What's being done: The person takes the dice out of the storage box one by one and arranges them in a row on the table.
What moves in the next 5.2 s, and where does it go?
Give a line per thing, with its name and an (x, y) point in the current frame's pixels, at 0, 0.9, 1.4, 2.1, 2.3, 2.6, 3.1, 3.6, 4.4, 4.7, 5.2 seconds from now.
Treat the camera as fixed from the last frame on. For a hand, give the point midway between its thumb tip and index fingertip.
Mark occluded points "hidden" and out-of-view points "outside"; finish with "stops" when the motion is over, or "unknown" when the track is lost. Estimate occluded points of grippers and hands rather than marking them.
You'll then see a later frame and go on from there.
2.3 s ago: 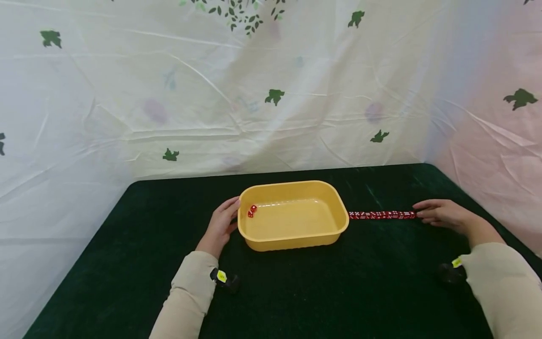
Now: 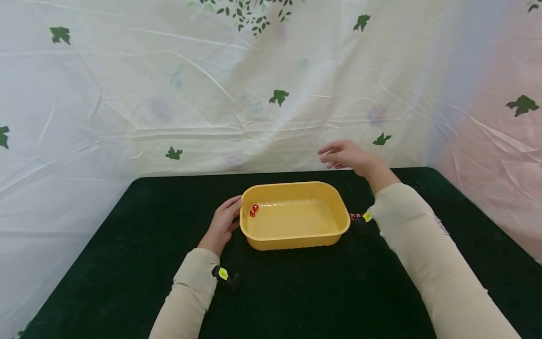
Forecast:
red die: (252, 214) (252, 214) (252, 214) (252, 214) (252, 214) (252, 214) (253, 214) (253, 216) (253, 215) (253, 214) (259, 203)
right hand: (319, 156) (269, 176) (255, 193) (251, 207) (252, 208) (253, 209) (252, 212) (252, 215) (253, 216) (254, 214) (260, 203)

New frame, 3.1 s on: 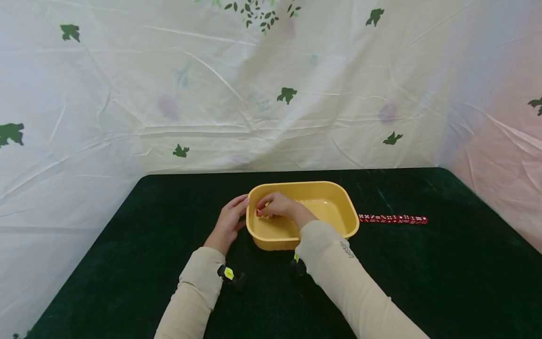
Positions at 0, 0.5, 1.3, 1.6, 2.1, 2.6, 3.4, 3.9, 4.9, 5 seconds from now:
red die: (259, 213) (259, 215) (259, 214) (260, 213) (265, 202) (287, 188) (346, 169) (390, 171) (429, 207) (430, 209)
right hand: (258, 211) (259, 215) (259, 215) (260, 213) (267, 202) (288, 189) (346, 169) (390, 170) (428, 207) (429, 209)

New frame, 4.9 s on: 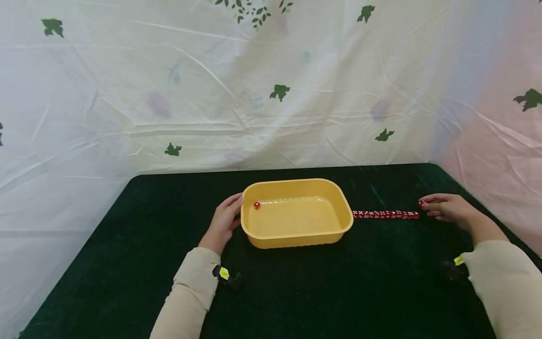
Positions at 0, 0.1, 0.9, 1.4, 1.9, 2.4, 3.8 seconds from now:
red die: (421, 202) (422, 205) (420, 213) stops
right hand: (420, 203) (420, 205) (419, 211) (420, 211) (432, 208) (426, 185) (333, 151)

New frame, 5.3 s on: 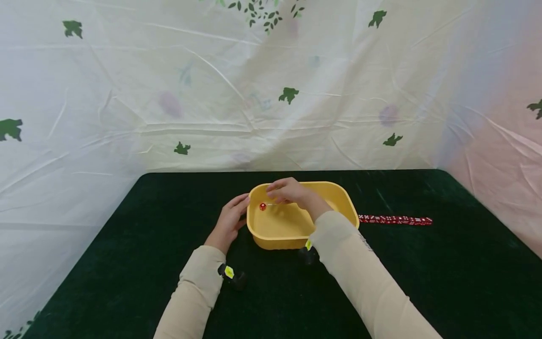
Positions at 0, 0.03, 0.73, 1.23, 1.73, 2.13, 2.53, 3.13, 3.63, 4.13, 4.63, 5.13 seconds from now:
red die: (263, 206) (263, 206) (263, 206) (262, 207) (263, 212) (263, 212) (263, 212) (263, 212) (274, 199) (292, 184) (327, 172) (365, 171)
right hand: (268, 193) (268, 194) (260, 202) (262, 207) (262, 212) (262, 214) (263, 214) (263, 214) (273, 201) (292, 185) (326, 173) (365, 171)

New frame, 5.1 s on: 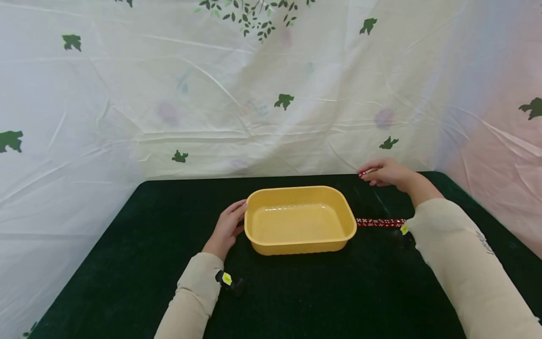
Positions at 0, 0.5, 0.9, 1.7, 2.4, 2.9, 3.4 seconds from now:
red die: (361, 174) (393, 180) (415, 192) (436, 213) (432, 222) stops
right hand: (361, 174) (392, 180) (415, 190) (435, 212) (428, 220) stops

